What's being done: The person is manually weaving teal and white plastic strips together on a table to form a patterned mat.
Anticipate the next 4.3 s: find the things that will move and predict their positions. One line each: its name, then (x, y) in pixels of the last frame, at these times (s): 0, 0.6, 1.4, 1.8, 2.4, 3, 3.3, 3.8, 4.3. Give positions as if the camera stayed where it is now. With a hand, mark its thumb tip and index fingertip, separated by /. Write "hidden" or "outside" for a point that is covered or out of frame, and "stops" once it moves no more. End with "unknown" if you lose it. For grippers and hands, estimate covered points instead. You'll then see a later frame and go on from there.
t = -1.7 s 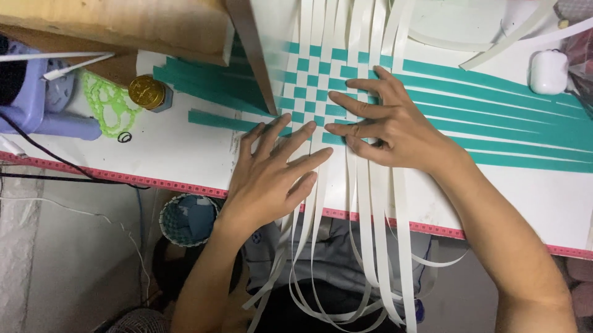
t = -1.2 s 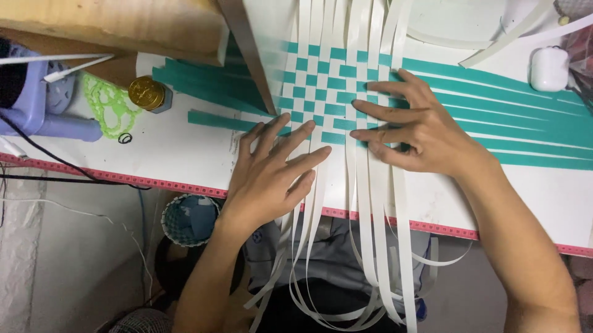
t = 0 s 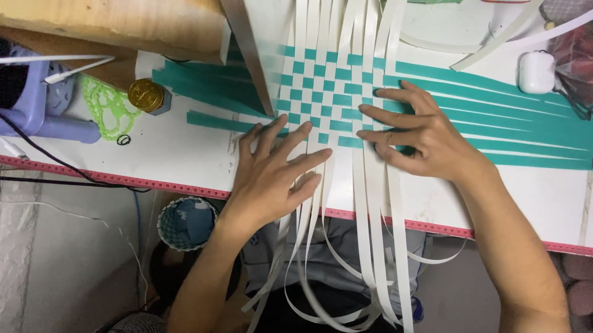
white plastic strip: (359, 168) (342, 167) (344, 173) stops
left hand: (316, 175)/(327, 154) (323, 191)/(328, 155) (334, 214)/(330, 173) (332, 270)/(327, 253) (327, 279)/(322, 278) (319, 315)/(326, 313) (322, 308)/(329, 302) (312, 313)/(306, 314) (303, 213)/(299, 215)
right hand: (375, 145)/(360, 139) (363, 146)/(345, 140) (364, 147)/(348, 141) (367, 150)/(352, 143) stops

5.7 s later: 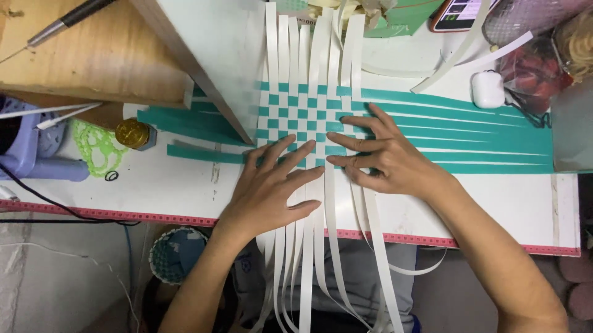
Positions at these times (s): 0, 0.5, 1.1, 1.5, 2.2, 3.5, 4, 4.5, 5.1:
white plastic strip: (357, 194) (357, 194) (346, 188) (337, 189) (337, 189) (337, 215) stops
white plastic strip: (370, 197) (370, 197) (370, 197) (370, 197) (370, 197) (366, 192) (363, 191) (347, 193) (348, 197)
left hand: (314, 205)/(322, 172) (316, 203)/(326, 180) (315, 203)/(326, 180) (315, 203)/(326, 180) (317, 200)/(330, 173) (318, 196)/(339, 182) (318, 196)/(339, 182) (316, 196)/(337, 179) (341, 193)/(345, 188)
right hand: (342, 170)/(332, 168) (355, 166)/(344, 162) (353, 165)/(343, 164) (348, 167)/(336, 163) (348, 167)/(334, 162) (368, 153)/(360, 156) (368, 169)/(359, 167) (358, 172)/(346, 170) (367, 169)/(356, 166)

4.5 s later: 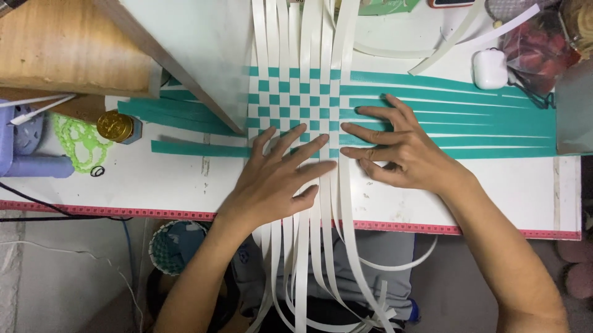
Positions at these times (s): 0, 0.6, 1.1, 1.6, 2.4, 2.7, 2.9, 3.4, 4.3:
white plastic strip: (345, 182) (346, 186) (346, 196) stops
curled white plastic strip: (474, 11) (474, 11) outside outside outside outside outside outside outside
left hand: (313, 186)/(334, 168) (338, 183)/(342, 177) (342, 184)/(344, 165) (342, 183)/(350, 159) (341, 185)/(348, 158) (345, 184)/(353, 158) (347, 185)/(356, 161) (346, 181)/(356, 157) (346, 178)/(366, 156)
right hand: (356, 161)/(343, 159) (365, 157)/(354, 154) outside outside (578, 330)/outside (564, 317)/(556, 269) (575, 262)/(580, 256) (493, 253)/(514, 290) (444, 243)/(437, 274)

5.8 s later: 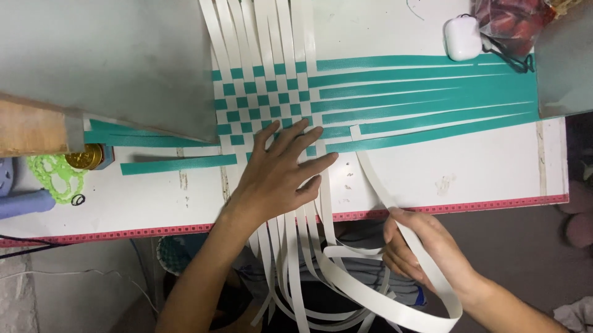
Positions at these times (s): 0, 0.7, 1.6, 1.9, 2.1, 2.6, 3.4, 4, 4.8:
curled white plastic strip: (449, 310) (445, 311) (527, 169) (511, 119) (516, 121) (548, 155) (541, 135) (551, 147) (384, 263)
left hand: (319, 173)/(333, 156) (320, 173)/(333, 156) (319, 173)/(327, 156) (321, 173)/(329, 155) (321, 173)/(324, 145) (321, 173)/(324, 146) (321, 174)/(328, 139) (321, 173)/(328, 140) (324, 189)/(327, 139)
right hand: (392, 209)/(387, 241) (399, 248)/(398, 287) (398, 221)/(394, 265) (386, 219)/(387, 254) (383, 214)/(382, 248) (421, 235)/(419, 281) (403, 205)/(389, 235) (437, 200)/(411, 226) (384, 188)/(375, 214)

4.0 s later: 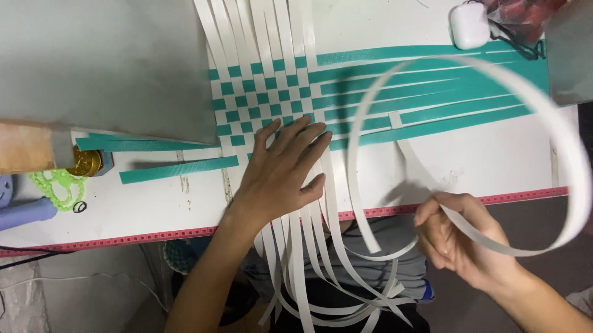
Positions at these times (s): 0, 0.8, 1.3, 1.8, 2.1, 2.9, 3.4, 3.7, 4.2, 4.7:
curled white plastic strip: (565, 139) (389, 262) (503, 95) (422, 183) (438, 138) (474, 141) (463, 143) (413, 191) (378, 255) (513, 78)
left hand: (322, 172)/(328, 138) (326, 187)/(328, 137) (316, 164)/(331, 137) (321, 145)/(332, 126) (328, 131)/(338, 105) (329, 127)/(340, 82) (327, 125)/(340, 84) (323, 128)/(340, 82) (326, 126)/(338, 77) (329, 127)/(347, 83)
right hand: (443, 197)/(416, 224) (388, 185)/(379, 212) (410, 167)/(386, 191) (374, 171)/(358, 193) (369, 171)/(356, 188) (369, 174)/(354, 190) (370, 172)/(360, 191) (378, 173)/(385, 204) (373, 157)/(370, 195) (383, 153)/(366, 165)

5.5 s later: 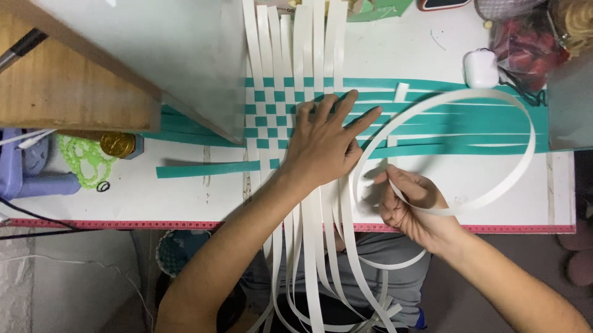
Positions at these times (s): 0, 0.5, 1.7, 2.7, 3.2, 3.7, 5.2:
curled white plastic strip: (524, 116) (415, 141) (411, 217) (407, 199) (414, 191) (457, 154) (525, 167)
left hand: (350, 142)/(377, 107) (366, 143)/(366, 132) (368, 144)/(383, 116) stops
right hand: (394, 168)/(377, 181) (376, 182)/(372, 203) (467, 173)/(467, 170) (429, 23)/(438, 15) (403, 51)/(426, 8) (439, 88)/(422, 61) (395, 97)/(384, 81)

